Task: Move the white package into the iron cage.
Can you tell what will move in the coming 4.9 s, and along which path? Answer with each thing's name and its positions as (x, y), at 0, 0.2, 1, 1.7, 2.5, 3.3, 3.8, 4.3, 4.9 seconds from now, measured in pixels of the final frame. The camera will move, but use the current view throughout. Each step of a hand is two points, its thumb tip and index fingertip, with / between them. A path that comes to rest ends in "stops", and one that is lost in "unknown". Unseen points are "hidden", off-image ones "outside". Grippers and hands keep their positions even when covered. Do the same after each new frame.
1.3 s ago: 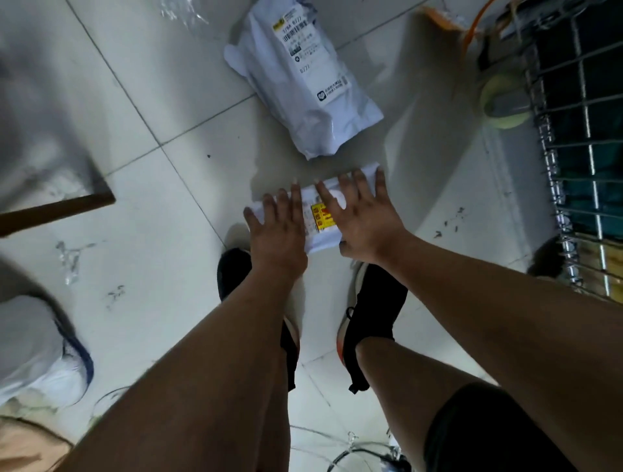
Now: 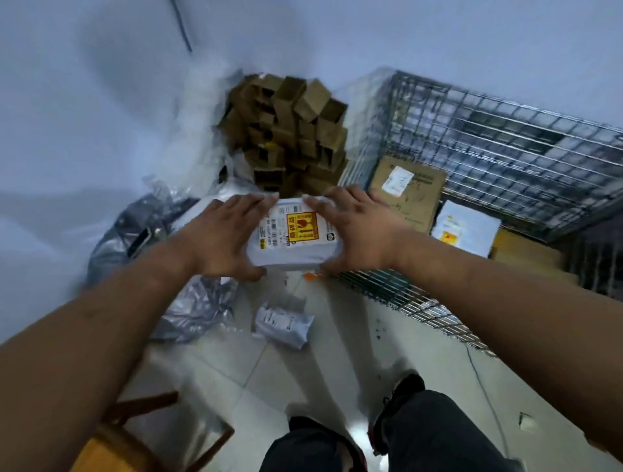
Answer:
white package with yellow fragile sticker: (294, 233) (360, 198) (418, 217) (377, 249) stops
crumpled white package with white label: (283, 324) (283, 324) (283, 324) (283, 324) (283, 324) (283, 324) (283, 324) (282, 322) (242, 287)
left hand: (269, 274)/(274, 192) (333, 233)/(344, 155) (393, 232)/(408, 190) (357, 246)/(374, 225) (379, 193)/(373, 165) (222, 301)/(211, 272) (254, 336)/(256, 304) (273, 336)/(273, 311) (235, 306)/(223, 276)
right hand: (318, 266)/(310, 192) (387, 233)/(386, 161) (428, 240)/(437, 199) (392, 265)/(392, 234) (381, 192)/(378, 161) (262, 276)/(251, 245) (286, 331)/(283, 297) (297, 332)/(287, 306) (263, 288)/(245, 266)

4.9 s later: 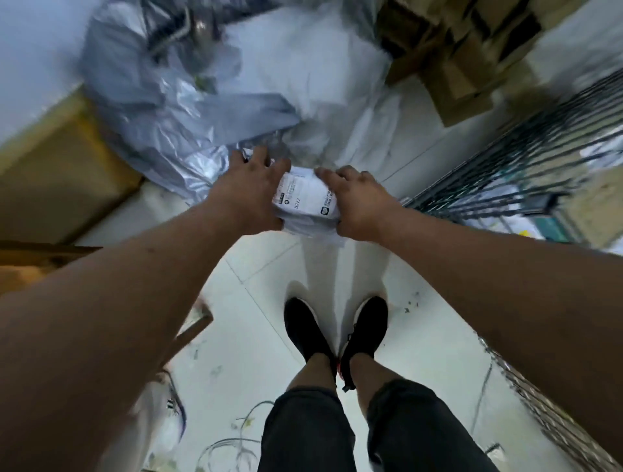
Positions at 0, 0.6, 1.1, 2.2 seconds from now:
crumpled white package with white label: (304, 200) outside outside (618, 200)
left hand: (285, 229)/(283, 169) outside outside outside
right hand: (339, 222)/(324, 169) outside outside outside

